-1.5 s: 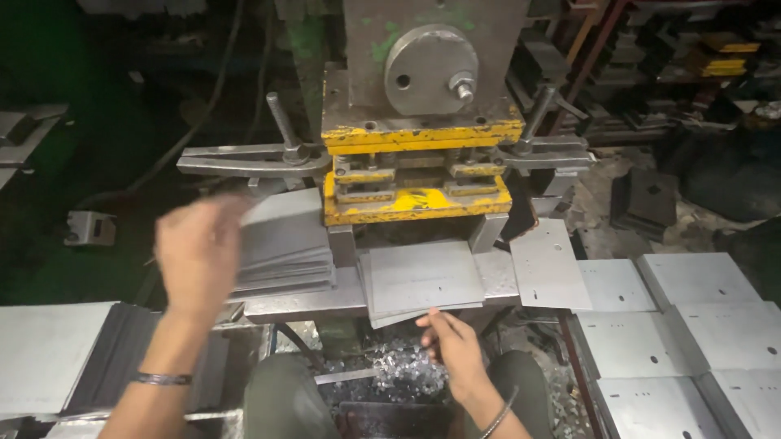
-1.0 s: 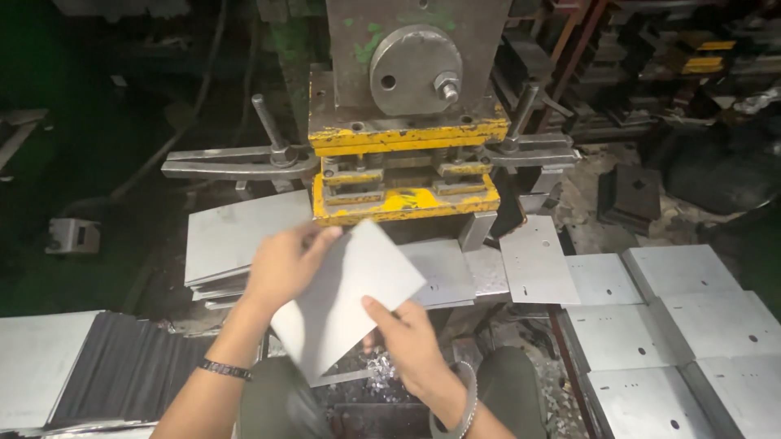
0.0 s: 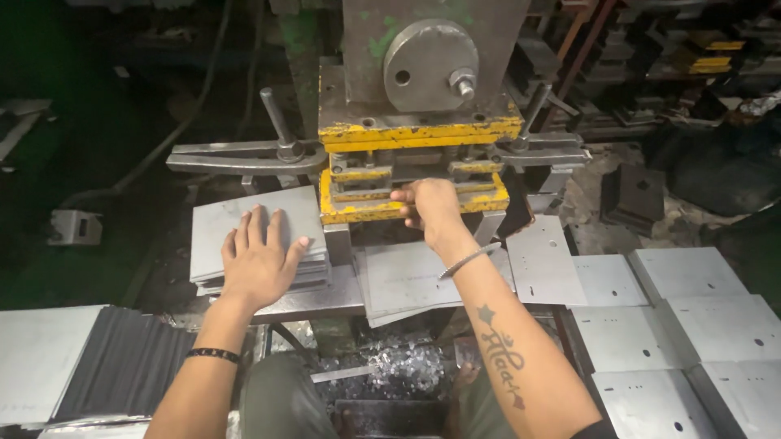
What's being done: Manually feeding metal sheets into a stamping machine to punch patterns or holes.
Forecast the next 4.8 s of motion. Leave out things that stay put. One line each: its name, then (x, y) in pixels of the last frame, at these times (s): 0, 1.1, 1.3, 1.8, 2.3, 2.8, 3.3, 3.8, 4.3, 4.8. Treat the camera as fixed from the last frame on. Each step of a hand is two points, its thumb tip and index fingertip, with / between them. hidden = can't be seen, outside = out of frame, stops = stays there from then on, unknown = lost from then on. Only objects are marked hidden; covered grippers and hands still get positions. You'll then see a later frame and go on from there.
grey metal sheet: (412, 180) (432, 175) (433, 175) (432, 174) (431, 171) (425, 177) (424, 173) (421, 168) (424, 174) (453, 278)
left hand: (303, 243)/(274, 210) (300, 243)/(273, 210) (300, 243)/(272, 210) (301, 243)/(272, 210) (300, 242)/(272, 209) (299, 242)/(271, 210) (298, 243)/(270, 210) (298, 244)/(270, 211) (297, 243)/(269, 209) (314, 263)/(275, 212)
right hand: (415, 189)/(401, 190) (414, 182)/(409, 183) (415, 181)/(409, 184) (418, 179)/(408, 187) (418, 178)/(408, 187) (418, 176)/(413, 178) (419, 178)/(413, 183) (422, 161)/(417, 168) (411, 175)/(408, 183) (437, 305)/(430, 316)

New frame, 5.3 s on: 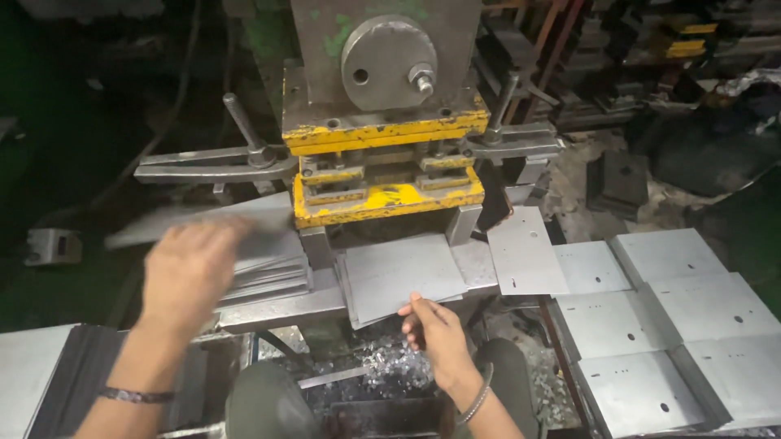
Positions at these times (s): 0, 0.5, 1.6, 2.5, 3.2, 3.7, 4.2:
grey metal sheet: (207, 224) (224, 248) (391, 209) (387, 170) (387, 170) (395, 254) (377, 282)
grey metal sheet: hidden hidden (228, 244) (228, 244) (228, 244) (228, 244) (308, 295)
left hand: (235, 237)/(243, 226) (270, 263)/(247, 254) (280, 256)/(245, 221) (282, 257)/(244, 220) (287, 263)/(244, 221) (276, 272)/(249, 221) (310, 231)/(296, 247)
right hand: (417, 298)/(405, 315) (417, 305)/(405, 323) (401, 214)/(396, 215) (388, 177)/(386, 180) (391, 170)/(389, 173) (411, 290)/(412, 300) (348, 344)/(338, 338)

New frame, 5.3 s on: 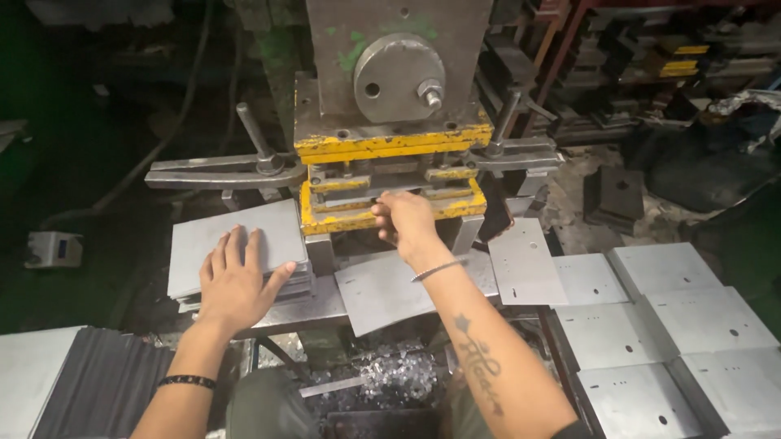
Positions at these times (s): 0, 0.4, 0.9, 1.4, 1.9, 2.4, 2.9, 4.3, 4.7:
grey metal sheet: (393, 191) (394, 184) (394, 188) (393, 187) (394, 190) (394, 186) (403, 266) (391, 290) (391, 290)
right hand: (386, 196)/(380, 199) (392, 189)/(390, 195) (390, 192)/(388, 194) (393, 189)/(390, 195) (392, 190)/(389, 198) (394, 188)/(393, 190) (410, 303)/(410, 312) (549, 158)/(531, 150) (648, 154)/(600, 126)

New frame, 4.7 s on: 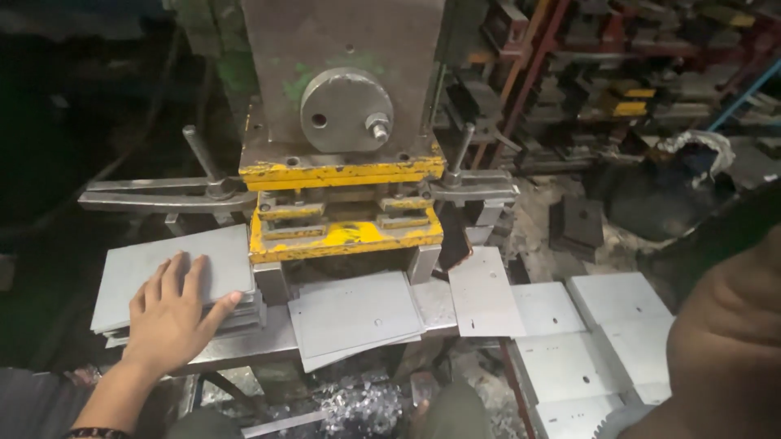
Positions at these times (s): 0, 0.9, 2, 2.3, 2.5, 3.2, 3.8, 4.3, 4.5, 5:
grey metal sheet: (174, 273) (181, 286) (348, 244) (352, 222) stops
left hand: (233, 299)/(196, 256) (245, 319)/(223, 272) (237, 288)/(209, 255) stops
right hand: (576, 203)/(537, 171) (477, 357)/(455, 292) (354, 247)/(350, 247) (351, 230)/(343, 232) (354, 220)/(349, 225) stops

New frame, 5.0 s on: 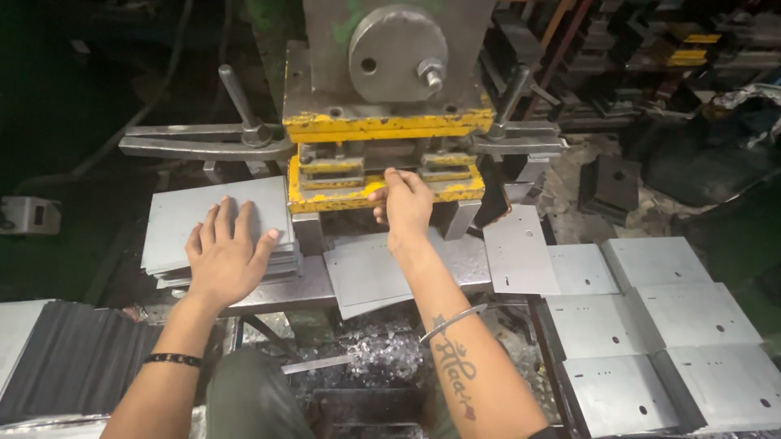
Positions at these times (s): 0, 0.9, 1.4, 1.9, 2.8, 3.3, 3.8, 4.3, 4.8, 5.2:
grey metal sheet: (387, 168) (398, 255) (377, 271) (377, 271) (377, 271) (377, 271) (377, 271) (377, 271) (377, 271) hidden
grey metal sheet: (217, 222) (217, 222) (264, 234) (360, 252) (389, 171) (388, 168) (389, 171) (387, 167) (389, 180) (395, 266)
left hand: (272, 237)/(244, 203) (280, 259)/(255, 211) (268, 197)/(219, 206) (256, 227)/(224, 203) (260, 234)/(223, 202) (260, 235)/(223, 202) (259, 233)/(221, 200) (258, 235)/(222, 203) (259, 234)/(223, 201) (262, 266)/(223, 207)
right hand: (388, 171)/(383, 175) (405, 285)/(405, 294) (339, 301)/(334, 294) (398, 275)/(391, 280) (381, 174)/(374, 178) (388, 170)/(384, 175) (387, 171)/(381, 181) (386, 169)/(389, 170) (392, 187)/(389, 193) (410, 298)/(405, 315)

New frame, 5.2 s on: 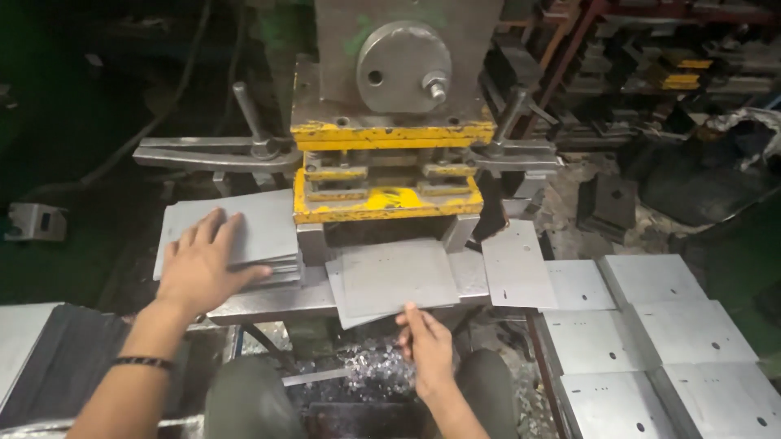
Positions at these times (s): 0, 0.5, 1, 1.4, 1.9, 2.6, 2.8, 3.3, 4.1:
grey metal sheet: (398, 277) (380, 283) (380, 283) (380, 283) (380, 283) (380, 283) (380, 283) (380, 283) hidden
grey metal sheet: (232, 228) (260, 255) (394, 244) (393, 187) (392, 184) (393, 177) (393, 180) (391, 183) (397, 251)
left hand: (269, 273)/(234, 214) (253, 208)/(228, 218) (272, 236)/(247, 204) (273, 244)/(238, 207) (274, 244)/(239, 208) (274, 244)/(239, 208) (273, 245)/(238, 208) (274, 245)/(237, 209) (282, 268)/(236, 204)
right hand: (412, 309)/(406, 326) (373, 322)/(360, 319) (406, 263)/(404, 251) (402, 203)/(396, 204) (386, 186)/(377, 190) (394, 182)/(389, 185) (392, 182)/(388, 186) (395, 183)/(391, 188) (408, 288)/(407, 294)

